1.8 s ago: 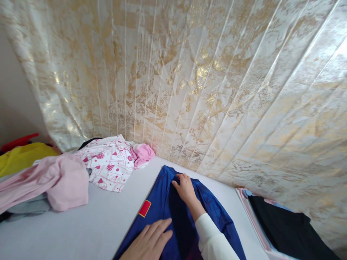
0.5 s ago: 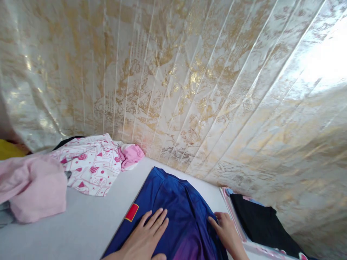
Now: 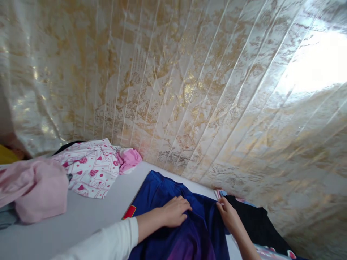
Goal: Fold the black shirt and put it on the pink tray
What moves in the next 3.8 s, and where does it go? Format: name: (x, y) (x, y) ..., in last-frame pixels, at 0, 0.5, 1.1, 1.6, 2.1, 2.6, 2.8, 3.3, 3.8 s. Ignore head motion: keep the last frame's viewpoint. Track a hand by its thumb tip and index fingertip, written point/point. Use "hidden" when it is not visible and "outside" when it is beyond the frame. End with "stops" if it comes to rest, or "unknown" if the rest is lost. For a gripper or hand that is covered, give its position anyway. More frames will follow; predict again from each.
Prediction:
blue and magenta jersey: (179, 231) (180, 221) (177, 217) (174, 208) (165, 224) (163, 221) (160, 224) (154, 240) outside
left hand: (186, 219)/(193, 213) (190, 204)/(194, 198) (188, 185)/(187, 180) (194, 226)/(194, 221) unknown
right hand: (217, 201)/(217, 204) (224, 203)/(221, 206) (203, 195)/(202, 198) (217, 223)/(220, 230) (182, 186)/(179, 187) (187, 189)/(187, 187) (186, 185)/(187, 185) (185, 187)/(187, 185) (184, 210)/(182, 194)

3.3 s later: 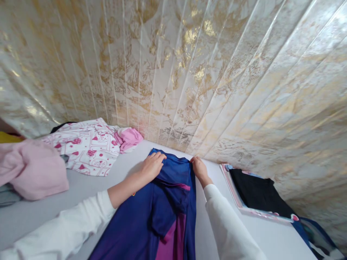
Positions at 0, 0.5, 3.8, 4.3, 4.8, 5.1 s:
blue and magenta jersey: (160, 208) (156, 237) (171, 210) (184, 212) (187, 208) (180, 200)
left hand: (163, 167)/(169, 166) (182, 227)/(183, 230) (192, 183)/(195, 179) (215, 184)/(216, 178) (216, 179)/(215, 174) (207, 172)/(207, 168)
right hand: (189, 163)/(190, 160) (188, 183)/(185, 170) unknown

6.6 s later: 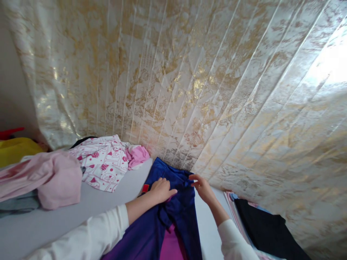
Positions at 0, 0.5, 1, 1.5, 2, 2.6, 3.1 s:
blue and magenta jersey: (165, 213) (172, 206) (161, 218) (162, 243) (159, 235) (160, 223) (159, 220)
left hand: (175, 189)/(171, 187) (166, 196)/(172, 194) (145, 201)/(157, 195) (167, 218)/(176, 218) (162, 207)/(169, 200) (164, 183)/(166, 175) (151, 180)/(145, 175)
right hand: (194, 187)/(186, 178) (187, 174)/(188, 171) (193, 185)/(189, 180) unknown

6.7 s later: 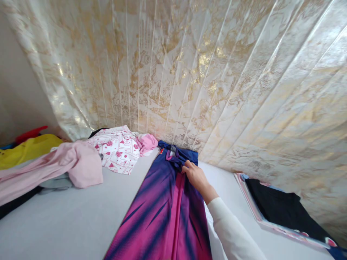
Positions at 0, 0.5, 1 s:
blue and magenta jersey: (169, 204) (167, 203) (174, 198)
right hand: (187, 171)/(184, 173) (184, 171)/(179, 170) (198, 182)/(195, 174)

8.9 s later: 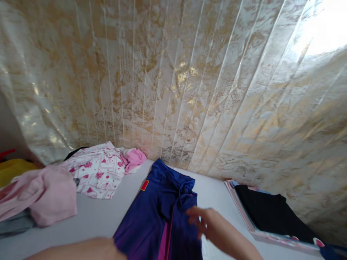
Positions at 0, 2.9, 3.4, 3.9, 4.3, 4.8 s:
blue and magenta jersey: hidden (165, 213) (161, 207) (162, 210) (170, 209) (170, 214)
right hand: (194, 222)/(189, 217) (172, 201)/(169, 196) (151, 168)/(154, 171) (157, 169)/(159, 169) (187, 209)/(177, 194) (207, 208)/(195, 206)

